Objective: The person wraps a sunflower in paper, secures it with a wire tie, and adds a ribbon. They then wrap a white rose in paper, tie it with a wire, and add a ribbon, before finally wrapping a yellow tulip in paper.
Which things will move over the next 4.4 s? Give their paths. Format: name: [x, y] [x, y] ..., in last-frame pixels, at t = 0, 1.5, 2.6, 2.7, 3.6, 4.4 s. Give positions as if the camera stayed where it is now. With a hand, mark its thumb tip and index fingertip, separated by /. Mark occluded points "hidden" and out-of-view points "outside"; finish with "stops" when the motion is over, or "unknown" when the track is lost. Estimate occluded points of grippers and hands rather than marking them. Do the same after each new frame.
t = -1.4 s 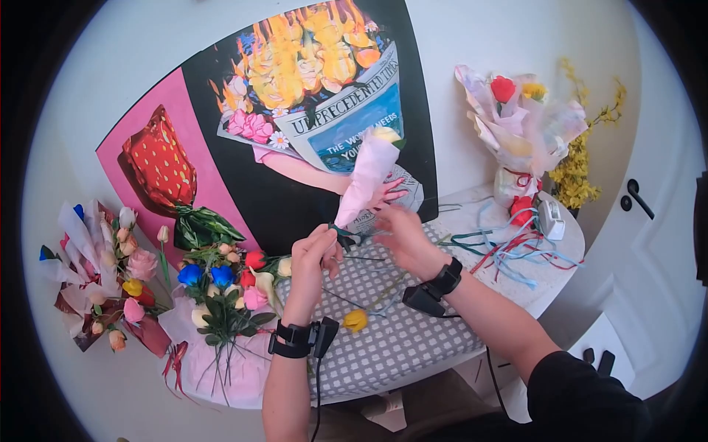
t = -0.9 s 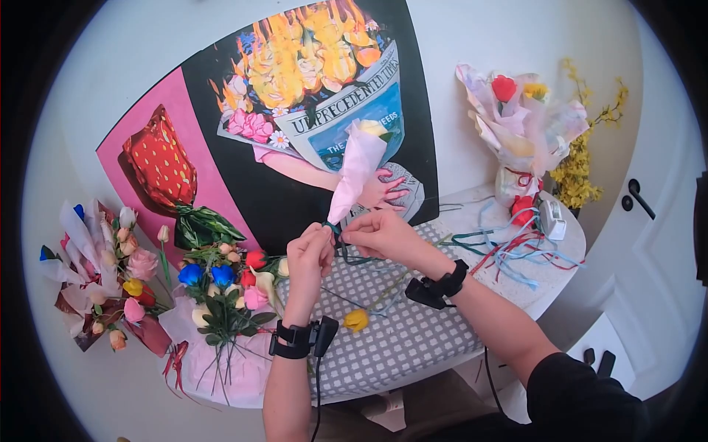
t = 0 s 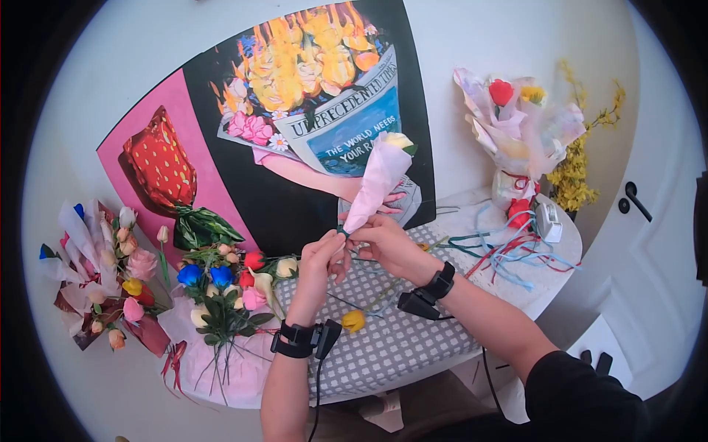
white rose wrapped in pink paper: [375, 186] [364, 205] [358, 201] [352, 198] [344, 181] [304, 166]
dark green ribbon: [343, 233] [343, 236] [340, 232] [342, 226] [342, 223] [315, 239]
left hand: [338, 233]/[351, 246] [348, 247]/[351, 256] [336, 242]/[334, 254] [333, 240]/[332, 251] [323, 231]/[332, 252] [283, 223]/[300, 242]
right hand: [350, 233]/[341, 219] [341, 232]/[339, 233] [357, 219]/[358, 241] [356, 223]/[358, 244] [361, 214]/[360, 212] [337, 253]/[340, 252]

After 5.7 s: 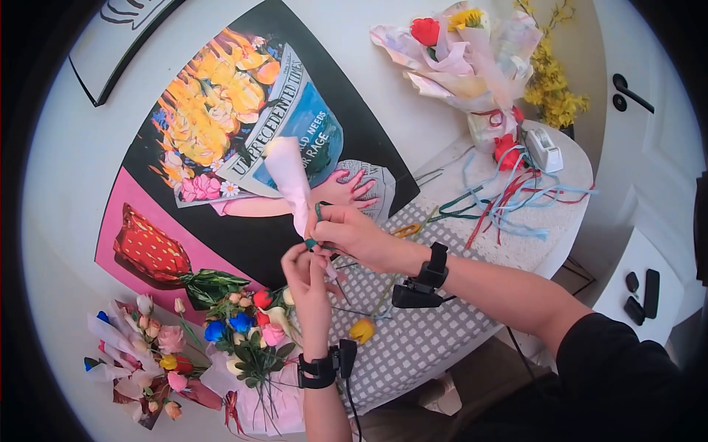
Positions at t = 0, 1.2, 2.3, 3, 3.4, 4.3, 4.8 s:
white rose wrapped in pink paper: [294, 190] [285, 201] [277, 205] [251, 239] [262, 222] [290, 203] [282, 209]
dark green ribbon: [313, 241] [289, 249] [290, 247] [296, 248] [305, 242] [319, 247] [315, 251]
left hand: [313, 251]/[317, 244] [289, 259]/[293, 253] [282, 261]/[289, 256] [270, 266]/[280, 263] [284, 262]/[291, 256] [298, 261]/[303, 259] [299, 267]/[304, 261]
right hand: [313, 232]/[315, 240] [307, 258]/[303, 250] [303, 238]/[303, 244] [313, 228]/[310, 234] [323, 223]/[322, 230] [329, 228]/[322, 227] [321, 233]/[314, 232]

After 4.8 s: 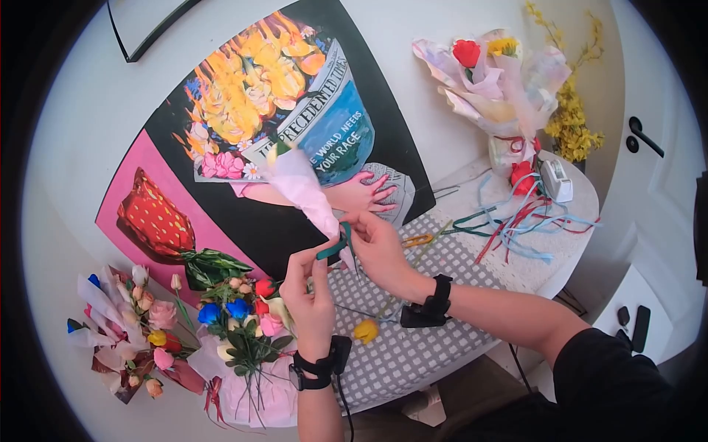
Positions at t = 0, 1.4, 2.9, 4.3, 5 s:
white rose wrapped in pink paper: [311, 198] [302, 243] [284, 260] [282, 275] [337, 259]
dark green ribbon: [337, 244] [334, 241] [315, 247] [318, 256] [323, 265]
left hand: [322, 258]/[327, 253] [339, 258]/[345, 254] [318, 255]/[331, 257] [321, 261]/[324, 258] [316, 258]/[319, 253]
right hand: [345, 228]/[337, 226] [329, 234]/[321, 236] [325, 249]/[328, 245] [332, 256]/[322, 253] [332, 238]/[319, 234]

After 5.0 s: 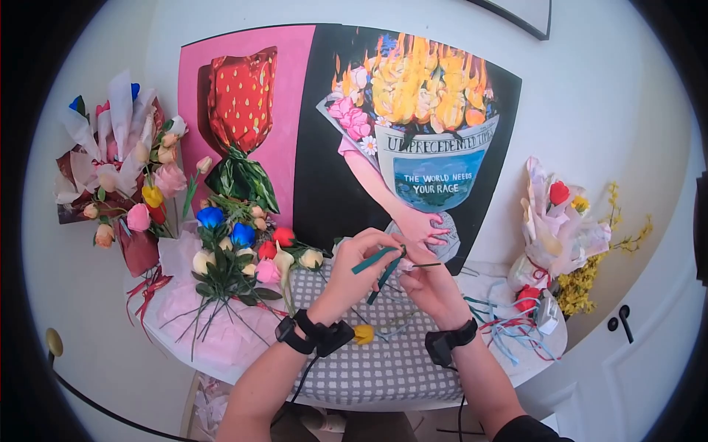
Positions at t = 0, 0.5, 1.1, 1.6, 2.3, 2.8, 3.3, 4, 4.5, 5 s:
white rose wrapped in pink paper: [406, 264] [406, 266] [400, 270] [394, 273] [384, 262] [384, 265] [373, 264] [374, 258] [377, 266] [391, 262]
dark green ribbon: [391, 261] [390, 262] [385, 259] [381, 257] [386, 252] [399, 268] [383, 272] [388, 266] [390, 284] [399, 274]
left hand: [398, 252]/[400, 251] [397, 252]/[397, 253] [392, 249]/[393, 248] [389, 248]/[389, 247] [383, 246]/[386, 244] [396, 272]/[398, 270] [381, 267]/[382, 264] [374, 262]/[377, 261] [377, 271]/[383, 269] [399, 266]/[398, 268]
right hand: [413, 246]/[397, 235] [412, 244]/[408, 227] [412, 249]/[396, 245] [403, 260]/[394, 258] [424, 242]/[419, 247] [428, 240]/[419, 247] [409, 252]/[403, 258] [421, 247]/[419, 254] [485, 225]/[486, 226] [480, 228]/[476, 239]

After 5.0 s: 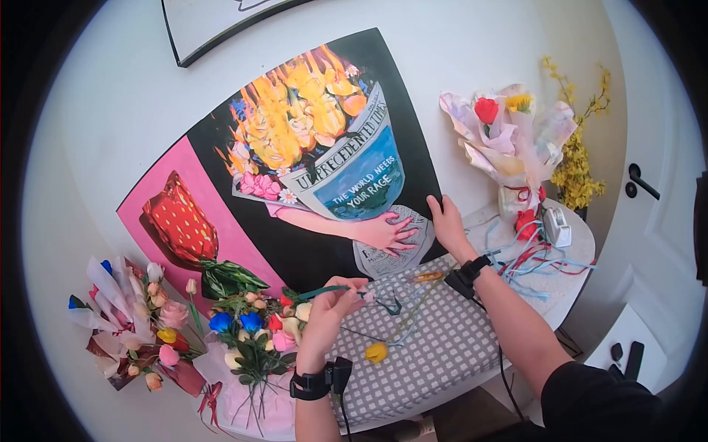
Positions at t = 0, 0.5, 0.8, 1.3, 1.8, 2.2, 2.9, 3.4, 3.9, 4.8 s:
white rose wrapped in pink paper: [348, 288] [363, 260] [347, 255] [315, 250] [331, 254] [356, 251] [343, 242] [336, 249] [350, 317] [381, 321]
dark green ribbon: [362, 294] [335, 309] [315, 310] [288, 305] [297, 307] [321, 301] [340, 291] [345, 290] [356, 301] [369, 301]
left hand: [356, 288]/[360, 289] [322, 306]/[321, 304] [304, 313]/[301, 304] [269, 308]/[274, 300] [283, 308]/[283, 301] [311, 301]/[310, 296] [332, 289]/[332, 288] [329, 283]/[331, 280] [351, 299]/[355, 299] [371, 311]/[376, 316]
right hand: [430, 196]/[437, 206] [428, 198]/[436, 210] [432, 195]/[438, 206] [428, 195]/[432, 203] [429, 195]/[446, 185] [423, 202]/[455, 179] [356, 292]/[351, 303] [367, 289]/[371, 301] [376, 286]/[380, 291] [356, 275]/[359, 276]

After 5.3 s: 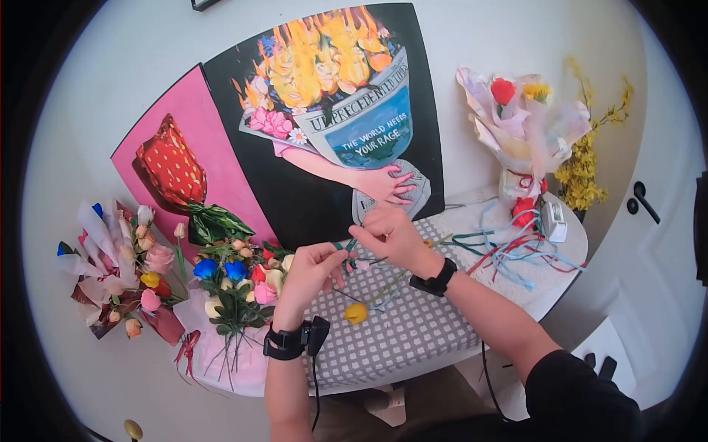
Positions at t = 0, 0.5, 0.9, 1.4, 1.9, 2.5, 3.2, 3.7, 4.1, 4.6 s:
white rose wrapped in pink paper: [356, 263] [314, 283] [294, 288] stops
dark green ribbon: [347, 253] [330, 298] [331, 301] [334, 301] [310, 291] [307, 291] [312, 285] stops
left hand: [346, 251]/[351, 261] [336, 308]/[339, 307] [324, 303]/[330, 302] [342, 312]/[348, 315] [311, 296]/[322, 306] [309, 297]/[320, 304] [310, 291]/[315, 294] [309, 297]/[297, 293] [316, 305]/[311, 294] [314, 306]/[309, 302]
right hand: [355, 233]/[379, 240] [340, 306]/[346, 298] [337, 305]/[342, 298] [330, 299]/[334, 293] [324, 298]/[323, 293] [320, 290]/[322, 295] [321, 294]/[320, 290] [322, 289]/[323, 291] [321, 295]/[320, 298] [320, 297]/[324, 298]

